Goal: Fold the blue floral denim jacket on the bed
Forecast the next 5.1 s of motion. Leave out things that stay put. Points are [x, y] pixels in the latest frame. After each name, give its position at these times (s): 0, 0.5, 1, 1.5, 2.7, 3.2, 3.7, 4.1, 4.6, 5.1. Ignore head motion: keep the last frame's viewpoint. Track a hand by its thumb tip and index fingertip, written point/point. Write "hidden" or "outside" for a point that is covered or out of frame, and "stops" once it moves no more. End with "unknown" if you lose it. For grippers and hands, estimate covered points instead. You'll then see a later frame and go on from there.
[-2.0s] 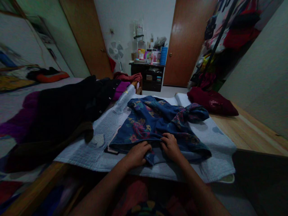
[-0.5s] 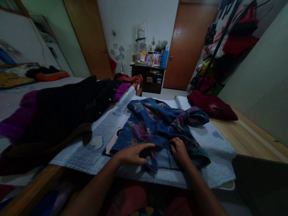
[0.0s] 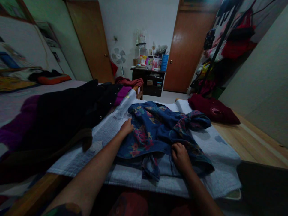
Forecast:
blue floral denim jacket: [160, 133] [160, 133] [158, 134] [160, 136] [152, 132] [153, 134] stops
left hand: [132, 125]/[132, 119] [129, 119]/[133, 116] [136, 124]/[138, 122] [150, 133]/[149, 125] [135, 110]/[135, 107] unknown
right hand: [173, 150]/[171, 149] [174, 150]/[171, 149] [180, 128]/[183, 124] [190, 136]/[187, 131] [162, 115]/[161, 114] stops

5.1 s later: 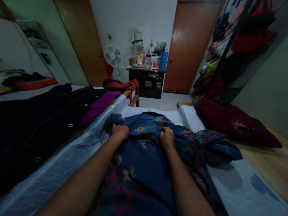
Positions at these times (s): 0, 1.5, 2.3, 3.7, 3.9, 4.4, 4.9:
blue floral denim jacket: [148, 164] [148, 163] [151, 162] [152, 160] [152, 160] [153, 161] [153, 156]
right hand: [163, 131]/[160, 129] [162, 132]/[160, 131] [170, 117]/[168, 118] [178, 114]/[175, 111] [175, 116]/[174, 113] [172, 121]/[171, 120] [173, 111]/[172, 110]

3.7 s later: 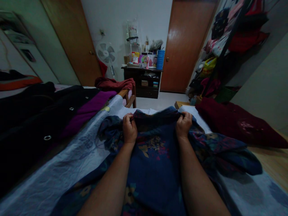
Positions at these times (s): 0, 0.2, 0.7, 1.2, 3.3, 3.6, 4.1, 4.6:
blue floral denim jacket: [156, 172] [156, 171] [156, 171] [156, 165] [152, 158] stops
left hand: [132, 120]/[134, 117] [135, 120]/[136, 117] [134, 124]/[137, 122] [134, 111]/[136, 109] [142, 104]/[141, 105] [148, 112]/[149, 108] [152, 118]/[146, 113] unknown
right hand: [182, 116]/[179, 113] [178, 118]/[177, 115] [175, 123]/[173, 122] [175, 113]/[173, 111] [166, 121]/[169, 117] stops

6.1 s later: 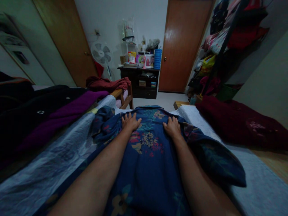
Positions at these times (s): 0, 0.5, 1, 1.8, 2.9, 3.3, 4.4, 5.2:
blue floral denim jacket: [149, 166] [149, 165] [151, 164] [154, 164] [149, 164] [148, 167] [143, 172] [141, 177]
left hand: [140, 118]/[135, 113] [142, 120]/[137, 114] [142, 120]/[137, 114] [141, 119]/[136, 114] [137, 120]/[137, 118] [136, 119]/[136, 118] [121, 131]/[124, 126] [103, 122]/[104, 118]
right hand: [164, 123]/[169, 117] [157, 119]/[160, 114] [175, 121]/[175, 117] [177, 116]/[177, 115] [149, 139]/[156, 131] [144, 150]/[149, 138] [142, 156]/[138, 151] [142, 156]/[138, 151]

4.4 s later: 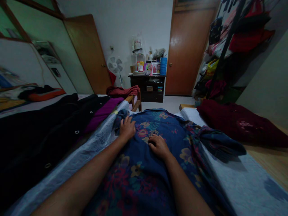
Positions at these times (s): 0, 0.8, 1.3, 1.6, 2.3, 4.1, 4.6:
left hand: [135, 127]/[136, 124] [123, 120]/[123, 118] [133, 134]/[136, 133] [134, 149]/[137, 149] [132, 148]/[136, 132] [133, 133]/[134, 133] [124, 131]/[130, 126]
right hand: [150, 145]/[147, 142] [150, 145]/[147, 142] [153, 139]/[152, 132] [163, 133]/[159, 129] [150, 141]/[147, 140] stops

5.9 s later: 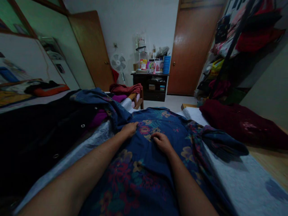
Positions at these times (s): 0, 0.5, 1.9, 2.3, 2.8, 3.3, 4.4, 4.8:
right hand: [155, 138]/[150, 138] [158, 138]/[158, 133] [153, 125]/[155, 119] [159, 121]/[162, 116] [167, 116]/[172, 115] [167, 118]/[170, 114] [148, 136]/[147, 132] [153, 134]/[153, 135]

